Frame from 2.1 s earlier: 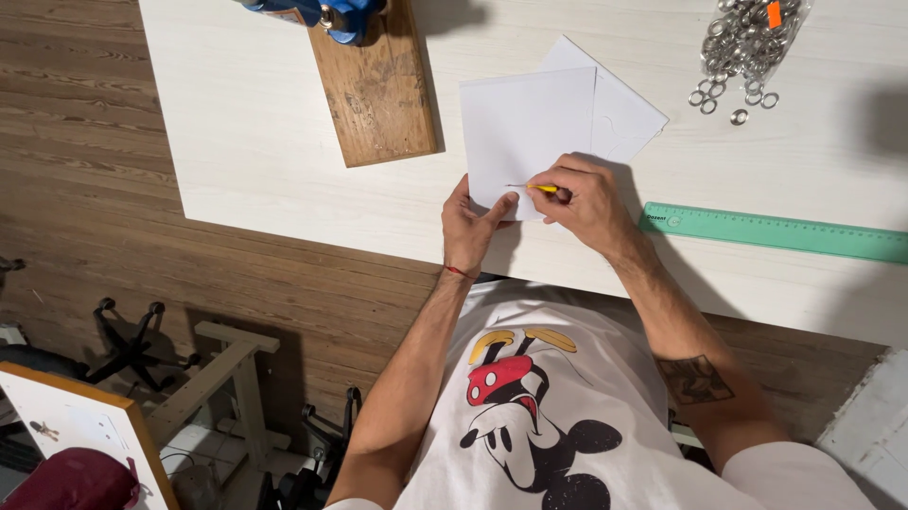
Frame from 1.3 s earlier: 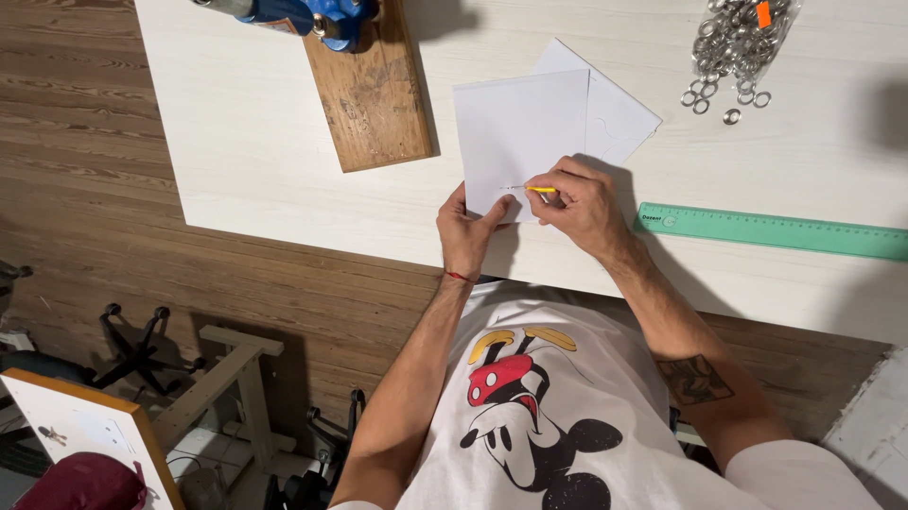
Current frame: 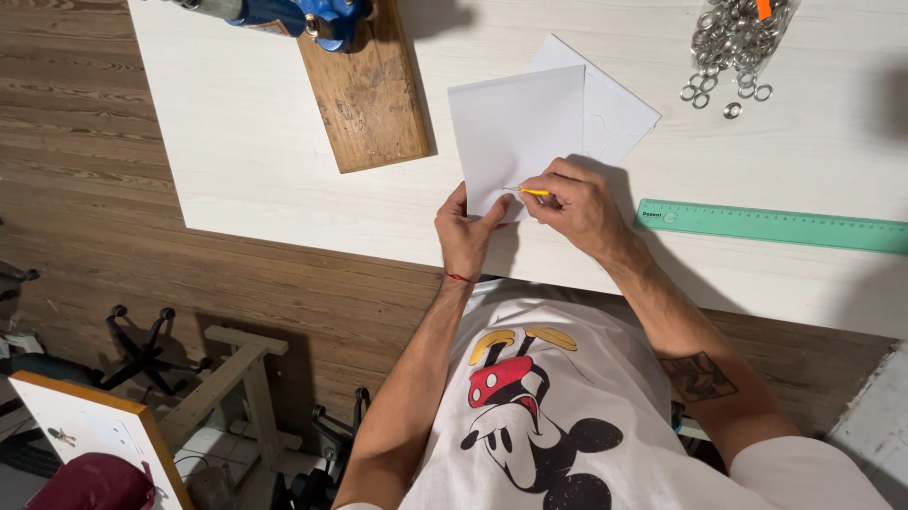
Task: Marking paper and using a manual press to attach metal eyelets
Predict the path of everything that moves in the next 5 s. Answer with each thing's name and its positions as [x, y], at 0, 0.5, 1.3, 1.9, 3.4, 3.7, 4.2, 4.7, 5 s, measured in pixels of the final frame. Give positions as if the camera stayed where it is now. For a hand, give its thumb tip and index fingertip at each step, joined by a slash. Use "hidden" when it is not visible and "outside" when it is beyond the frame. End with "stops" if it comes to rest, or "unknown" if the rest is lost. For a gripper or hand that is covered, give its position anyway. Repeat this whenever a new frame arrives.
yellow-handled pointed tool: [529, 191] [516, 190] [514, 203] [514, 202] [528, 181] [520, 179] [512, 177] [509, 182] [508, 183]
right hand: [526, 192]/[523, 189] [521, 190]/[514, 183] [516, 207]/[526, 214] [515, 209]/[525, 215] [523, 188]/[523, 179] [519, 180]/[514, 176] [511, 183]/[508, 180] [505, 187]/[510, 183] [504, 187]/[509, 182]

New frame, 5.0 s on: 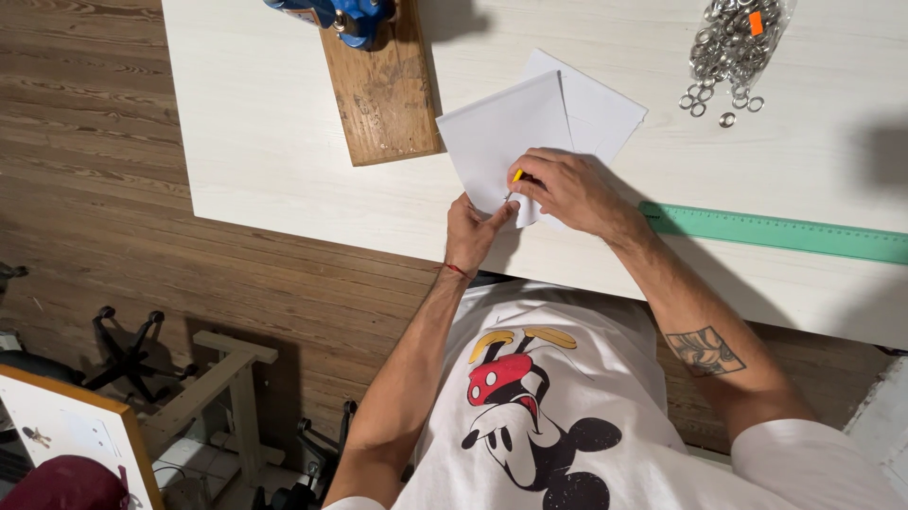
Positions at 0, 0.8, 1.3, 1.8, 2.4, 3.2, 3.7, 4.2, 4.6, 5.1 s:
white paper sheet with small pierced holes: [508, 147] [522, 131] [515, 140] stops
yellow-handled pointed tool: [515, 180] [548, 133] [565, 173] [564, 174] [562, 184] [552, 180] [547, 181] [563, 185] [562, 189] [547, 193]
left hand: [521, 205]/[506, 196] [541, 206]/[521, 201] [535, 181]/[518, 186] [535, 186]/[517, 185] [534, 188]/[512, 187] [544, 189]/[524, 189] [552, 183]/[532, 180] [547, 188]/[529, 183] [534, 189]/[517, 186] [533, 188]/[517, 182]
right hand: [511, 183]/[516, 180] [551, 128]/[542, 138] [559, 171]/[561, 169] [558, 174]/[559, 172] [558, 185]/[558, 185] [561, 184]/[557, 179] [556, 183]/[554, 182] [561, 184]/[557, 180] [558, 189]/[559, 189] [549, 205]/[548, 204]

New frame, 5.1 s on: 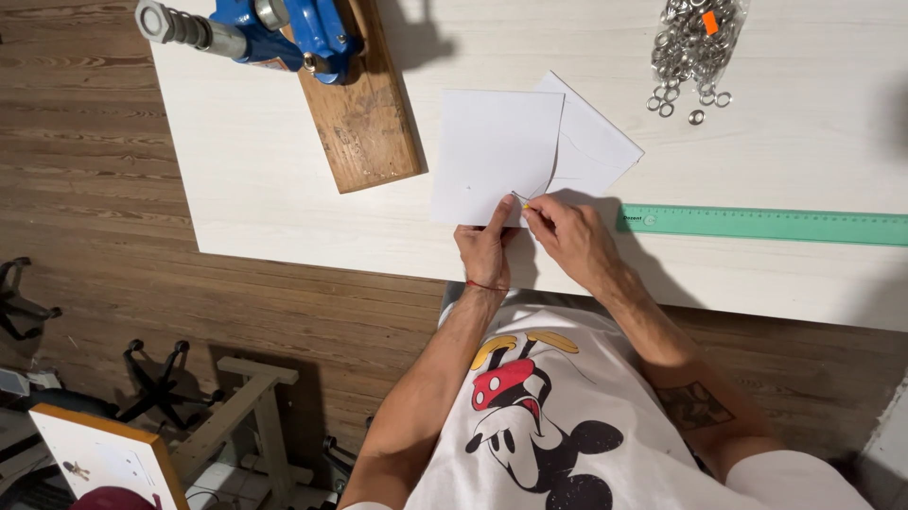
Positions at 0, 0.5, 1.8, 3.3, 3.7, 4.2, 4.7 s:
yellow-handled pointed tool: [526, 204] [525, 202] [527, 186] [541, 200] [539, 203] [536, 205] [570, 199]
left hand: [515, 199]/[501, 194] [517, 201]/[503, 196] [503, 200]/[496, 195] [497, 206]/[495, 208] [512, 201]/[498, 190] [519, 204]/[501, 188] [509, 209]/[495, 196]
right hand: [529, 215]/[529, 214] [525, 213]/[528, 210] [526, 184]/[521, 186] [533, 200]/[541, 199] [530, 202]/[537, 203] [529, 205]/[535, 206] [560, 205]/[560, 200]

